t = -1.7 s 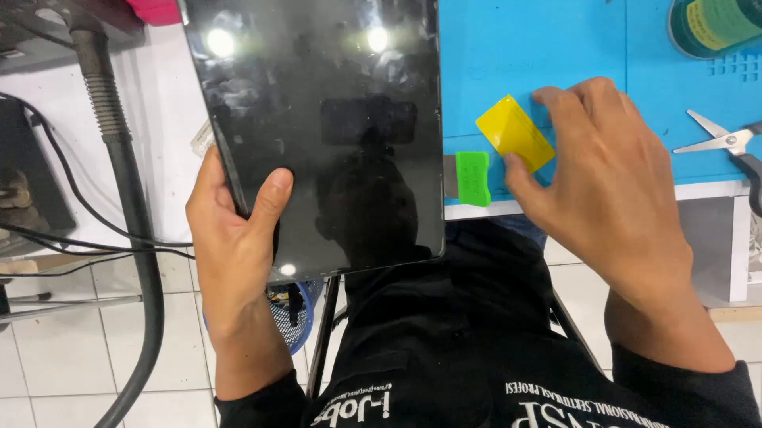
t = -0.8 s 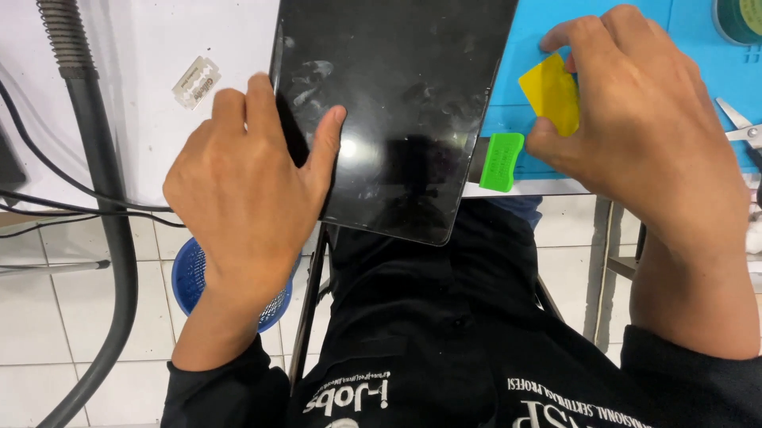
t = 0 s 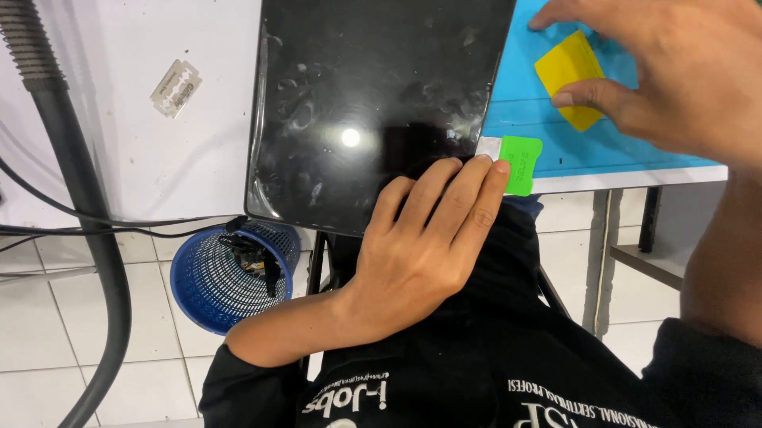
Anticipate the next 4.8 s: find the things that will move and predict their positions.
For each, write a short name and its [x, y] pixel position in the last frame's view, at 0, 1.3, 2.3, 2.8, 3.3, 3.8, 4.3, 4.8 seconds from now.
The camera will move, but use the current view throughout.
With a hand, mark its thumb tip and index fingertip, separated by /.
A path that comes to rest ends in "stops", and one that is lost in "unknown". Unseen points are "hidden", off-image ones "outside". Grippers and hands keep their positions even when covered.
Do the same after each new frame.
yellow plastic card: [574, 80] [531, 127] [533, 127] [531, 129] [532, 135] stops
left hand: [482, 188]/[497, 164] [483, 189]/[497, 170] [486, 190]/[497, 172] [487, 189]/[498, 170] [483, 185]/[496, 170] [480, 180]/[491, 171] [498, 176]/[495, 186] [496, 179]/[498, 187]
right hand: [560, 86]/[553, 12] [504, 111]/[550, 148] [508, 112]/[532, 147] [506, 115]/[520, 144] [494, 115]/[523, 148] [496, 112]/[502, 139] [489, 123]/[516, 145] [492, 118]/[500, 152]

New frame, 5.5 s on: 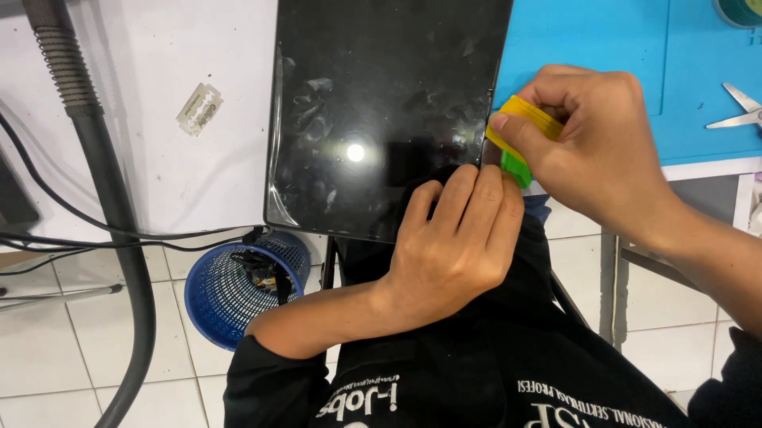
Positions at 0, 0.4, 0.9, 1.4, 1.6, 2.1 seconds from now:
black tablet: [389, 74] [392, 73] [399, 82] [417, 60] [413, 19] outside
yellow plastic card: [530, 134] [542, 135] [542, 135] [606, 133] [700, 75] [648, 50]
green-handled scraper blade: [513, 169] [520, 168] [522, 172] [544, 166] [579, 157] [557, 167]
left hand: [497, 177]/[500, 187] [519, 180]/[516, 186] [387, 119]/[268, 86] [364, 94]/[314, 55] outside outside
right hand: [494, 117]/[502, 149] [614, 150]/[583, 107] [531, 219]/[523, 218] [493, 234]/[501, 257] [533, 207]/[543, 232] [722, 138]/[659, 46]

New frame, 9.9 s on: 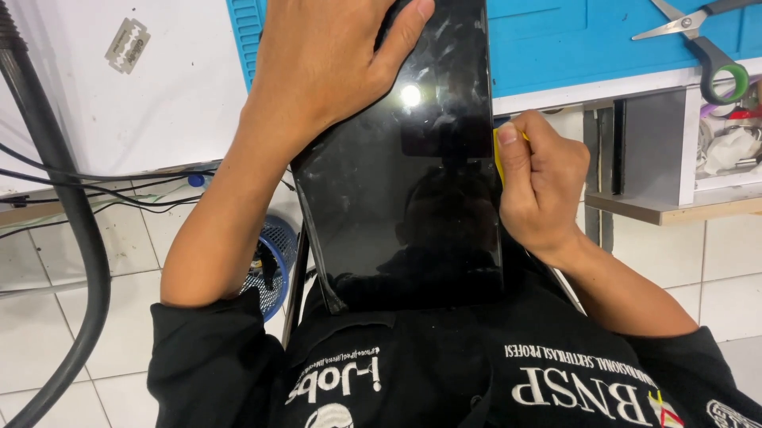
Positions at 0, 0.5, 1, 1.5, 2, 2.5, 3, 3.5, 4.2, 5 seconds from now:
black tablet: hidden [393, 149] [393, 152] [396, 159] [398, 164] [397, 167] [395, 167] [392, 174] [389, 179] [388, 181]
yellow plastic card: [504, 151] [502, 140] [502, 125] [503, 118] [504, 108] [503, 84] [502, 69] [499, 53] [496, 34] [494, 26]
right hand: [511, 130]/[508, 162] [509, 116]/[509, 152] [509, 95]/[509, 137] [514, 88]/[514, 131] [515, 76]/[517, 121] [514, 45]/[521, 99] [512, 33]/[518, 87] [510, 17]/[520, 74] outside/[508, 55] outside/[500, 45]

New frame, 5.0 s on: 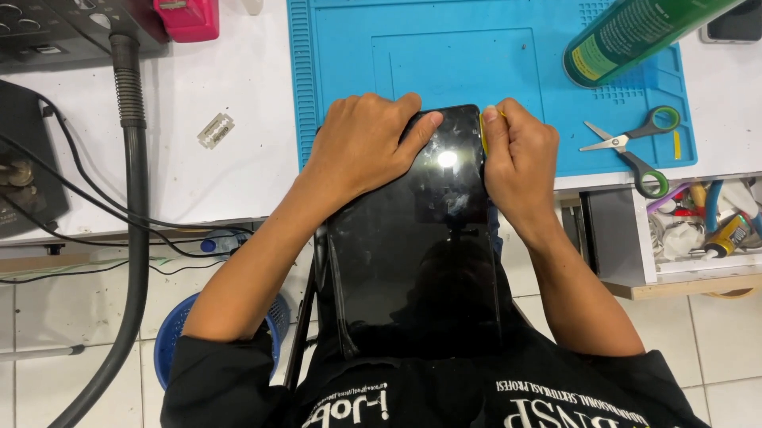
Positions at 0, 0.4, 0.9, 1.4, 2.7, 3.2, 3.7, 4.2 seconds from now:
yellow plastic card: [485, 134] [487, 142] [486, 146] [485, 133] [494, 145] [496, 138] [497, 120] [495, 113]
right hand: [494, 106]/[489, 147] [500, 112]/[494, 153] [495, 119]/[508, 158] [494, 108]/[507, 148] [486, 114]/[490, 137] [486, 105]/[491, 130] [479, 101]/[491, 119] [473, 101]/[497, 117]

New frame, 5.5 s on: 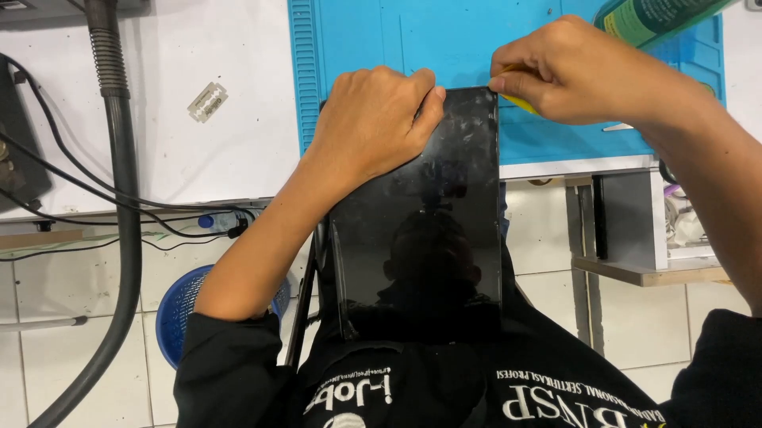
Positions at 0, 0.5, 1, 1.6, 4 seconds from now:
yellow plastic card: [522, 97] [519, 92] [511, 87] [506, 81] [521, 60]
green spray can: [660, 14] [660, 14] [660, 14] [660, 14] [690, 88]
right hand: [494, 82]/[523, 107] [490, 83]/[524, 99] [486, 83]/[529, 93] [489, 79]/[517, 97] [668, 56]/[663, 52]

